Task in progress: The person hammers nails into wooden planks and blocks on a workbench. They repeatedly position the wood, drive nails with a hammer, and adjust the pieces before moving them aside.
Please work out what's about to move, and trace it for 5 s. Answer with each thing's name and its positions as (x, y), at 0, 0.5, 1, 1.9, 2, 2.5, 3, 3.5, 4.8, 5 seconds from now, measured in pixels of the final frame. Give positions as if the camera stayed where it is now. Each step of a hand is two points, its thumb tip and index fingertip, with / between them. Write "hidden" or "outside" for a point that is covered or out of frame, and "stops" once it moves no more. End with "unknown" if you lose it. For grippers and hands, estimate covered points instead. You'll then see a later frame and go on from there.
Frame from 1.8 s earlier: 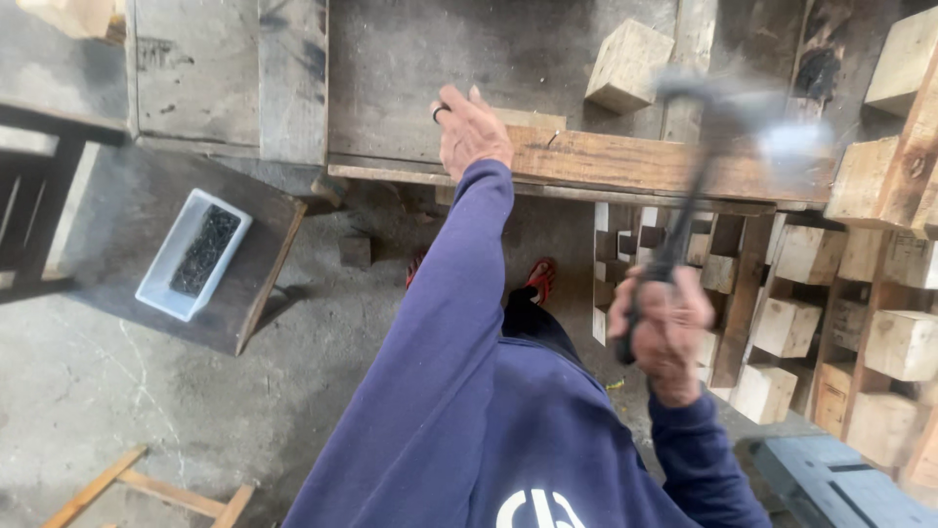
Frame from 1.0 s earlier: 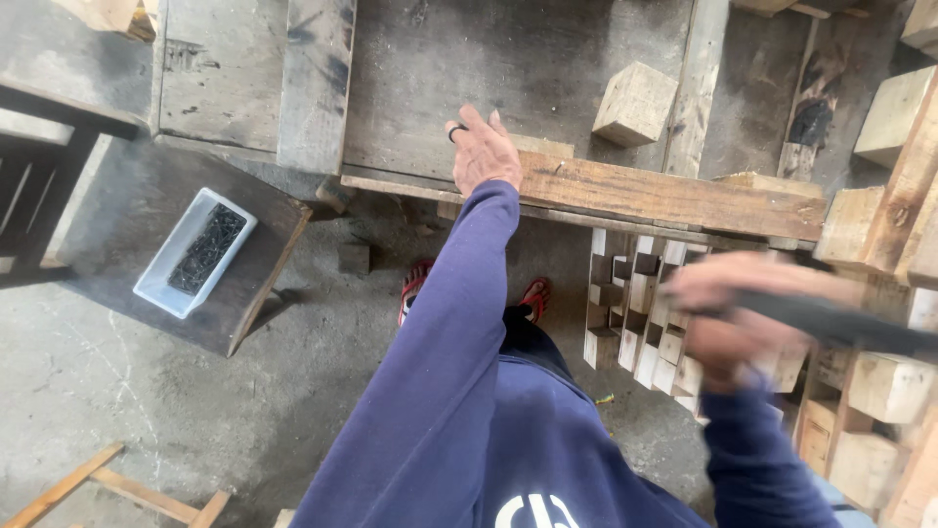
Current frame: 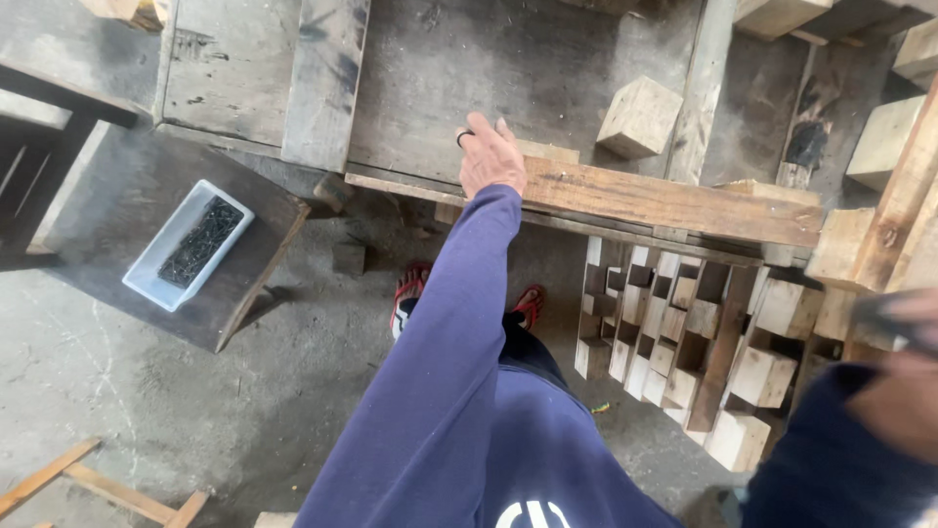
claw hammer with black grip: (897, 323) (760, 262) (602, 247) (593, 259) (594, 259) (566, 268) (566, 276) (548, 266) (751, 469) (558, 259)
steel nail: hidden hidden hidden hidden hidden (503, 168) (511, 176) (518, 189) stops
left hand: (503, 115)/(481, 121) (505, 118)/(485, 124) (505, 118)/(482, 124) (454, 172)/(471, 170) (455, 174)/(472, 175) (511, 175)/(508, 173) (518, 184)/(516, 175) (523, 196)/(522, 185) (494, 221)/(499, 145) (492, 225)/(500, 148)
right hand: (893, 342)/(849, 303) (744, 298)/(716, 291) (600, 297)/(605, 311) (580, 296)/(572, 309) (582, 295)/(573, 309) (547, 302)/(541, 318) (543, 313)/(537, 327) (535, 322)/(532, 334) (696, 457)/(694, 393) (560, 314)/(564, 325)

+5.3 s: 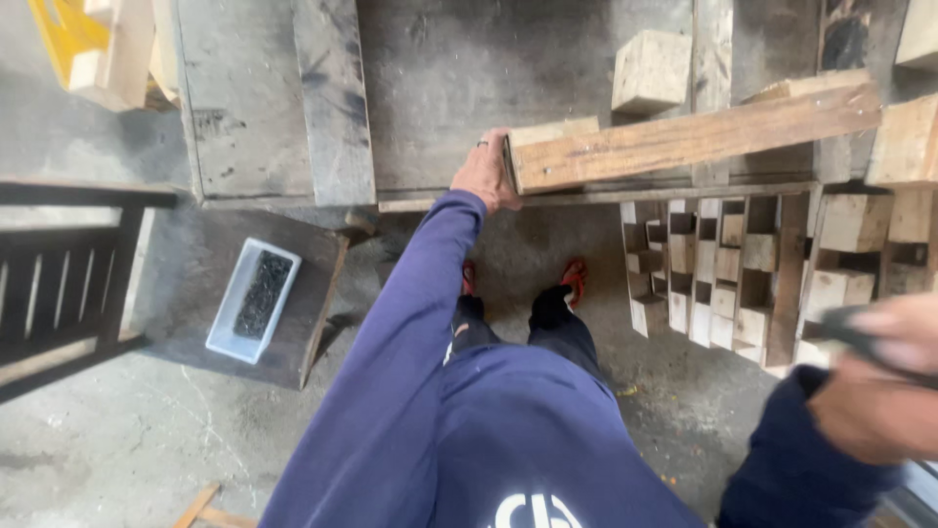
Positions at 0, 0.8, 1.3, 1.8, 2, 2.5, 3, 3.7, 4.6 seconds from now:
claw hammer with black grip: (879, 349) (867, 400) (897, 320) (588, 236) (571, 258) (800, 214) (762, 156) (779, 192) (779, 192)
long wooden plank with end blocks: (692, 138) (688, 131) (689, 128) (690, 131) (686, 140) (693, 137) (669, 139) (660, 131) (643, 187)
pale wooden block: (651, 72) (651, 72) (651, 72) (651, 72) (651, 72) (651, 72) (651, 72) (650, 75) (655, 152)
left hand: (522, 205)/(511, 127) (522, 207)/(512, 126) (522, 205)/(511, 127) (519, 204)/(503, 131) (518, 212)/(496, 141) (587, 201)/(578, 182) (598, 183)/(600, 135) (597, 163)/(603, 98) (584, 213)/(580, 153)
right hand: (858, 364)/(846, 324) (715, 320)/(690, 296) (828, 311)/(753, 277) (592, 284)/(598, 293) (606, 308)/(597, 321) (828, 235)/(821, 246) (811, 188)/(833, 169) (613, 123)/(649, 57) (618, 221)/(647, 164)

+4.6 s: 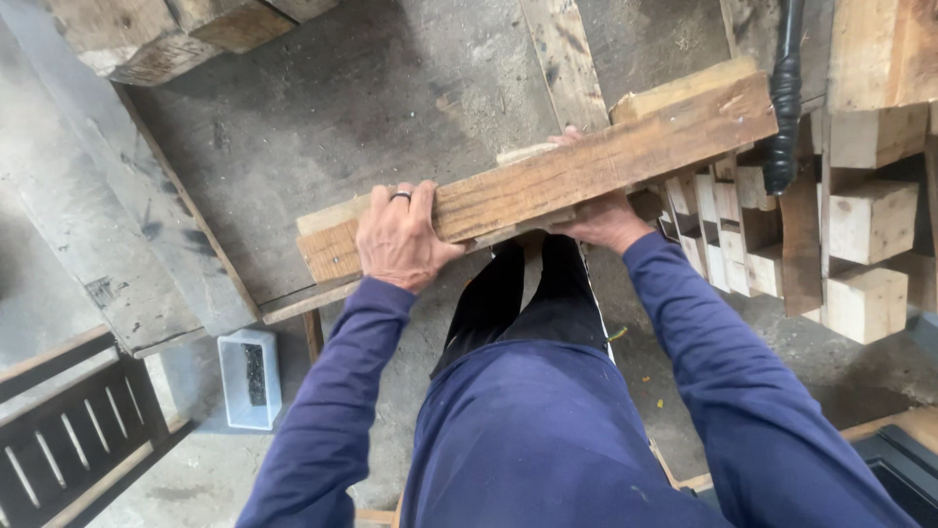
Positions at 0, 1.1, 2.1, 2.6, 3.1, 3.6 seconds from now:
long wooden plank with end blocks: (542, 183) (558, 182) (546, 148) (541, 144) (526, 145) (561, 134)
left hand: (466, 251)/(430, 194) (520, 263)/(465, 169) (507, 228)/(479, 157) (498, 157)/(435, 129) (410, 256)/(360, 175) (387, 279)/(353, 193)
right hand: (531, 225)/(544, 151) (528, 238)/(576, 167) (513, 212)/(549, 110) (516, 215)/(538, 139) (554, 174)/(584, 191) (527, 205)/(565, 164)

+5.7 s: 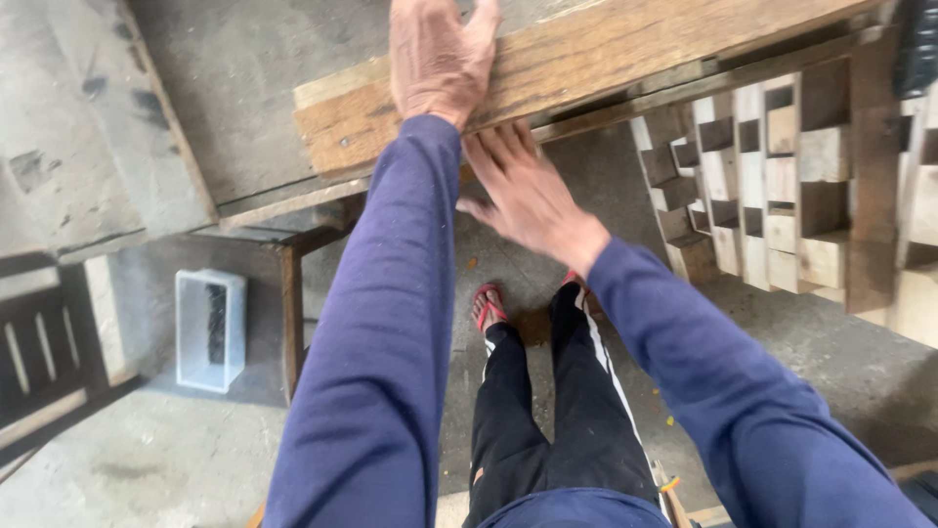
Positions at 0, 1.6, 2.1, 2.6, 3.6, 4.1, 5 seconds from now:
claw hammer with black grip: (919, 51) (919, 51) (919, 51) (919, 51) outside (744, 163) (712, 169)
long wooden plank with end blocks: (572, 62) hidden (556, 68) (602, 47) (630, 29) stops
pale wooden block: (513, 25) hidden hidden (552, 22) hidden hidden hidden
steel nail: hidden hidden hidden hidden hidden (592, 49) outside
right hand: (468, 201)/(472, 135) (481, 246)/(498, 156) (467, 185)/(483, 119) (603, 212)/(609, 179) outside (712, 241)/(714, 245) (680, 227)/(685, 239)

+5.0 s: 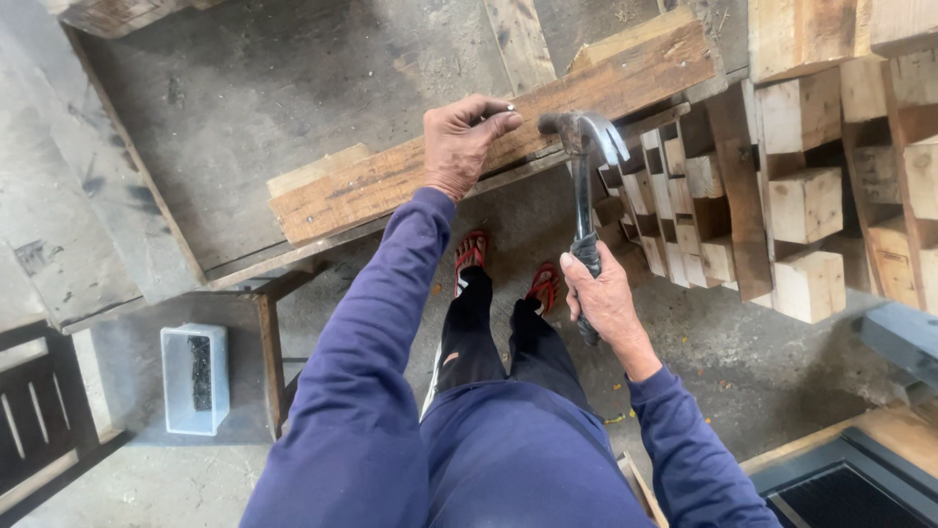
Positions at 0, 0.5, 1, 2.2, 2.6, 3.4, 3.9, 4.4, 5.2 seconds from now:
claw hammer with black grip: (582, 213) (581, 211) (578, 197) (607, 222) (602, 217) (607, 184) (911, 302) (625, 275) (646, 217)
long wooden plank with end blocks: (495, 144) (495, 144) (495, 144) (487, 136) (487, 133) (484, 127) (488, 127) stops
left hand: (518, 120)/(514, 109) (520, 124)/(514, 111) (524, 128)/(521, 115) (445, 88)/(429, 113) (446, 88)/(429, 113) (443, 80)/(434, 103) (440, 83)/(430, 97) (441, 92)/(434, 133) (496, 166)/(468, 141)
right hand: (564, 256)/(572, 264) (569, 259)/(573, 268) (581, 263)/(584, 268) (600, 272)/(596, 282) (596, 261)/(599, 273) (625, 223)/(629, 240) outside/(895, 295) (619, 312)/(623, 319) (614, 284)/(623, 284)

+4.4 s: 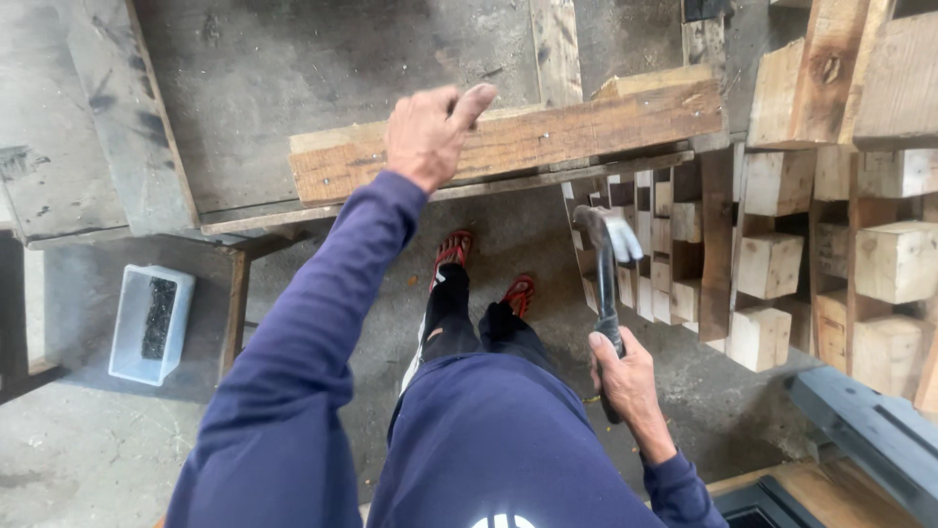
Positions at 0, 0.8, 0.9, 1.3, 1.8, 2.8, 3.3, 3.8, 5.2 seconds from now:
claw hammer with black grip: (607, 301) (636, 252) (630, 261) (639, 268) (629, 287) (679, 155) (621, 237) (593, 247) hidden
left hand: (478, 99)/(460, 135) (506, 178)/(484, 149) (505, 188)/(485, 166) (502, 191)/(472, 171) (499, 210)/(466, 197) (494, 201)/(469, 125) (492, 178)/(457, 103) (444, 86)/(445, 91) (454, 92)/(454, 90)
right hand: (596, 333)/(598, 341) (598, 307)/(606, 308) (594, 316)/(602, 317) (598, 323)/(604, 325) (590, 337)/(596, 339) (664, 192)/(669, 201) (589, 296)/(593, 293) (576, 292)/(582, 296) (864, 348)/(823, 312)

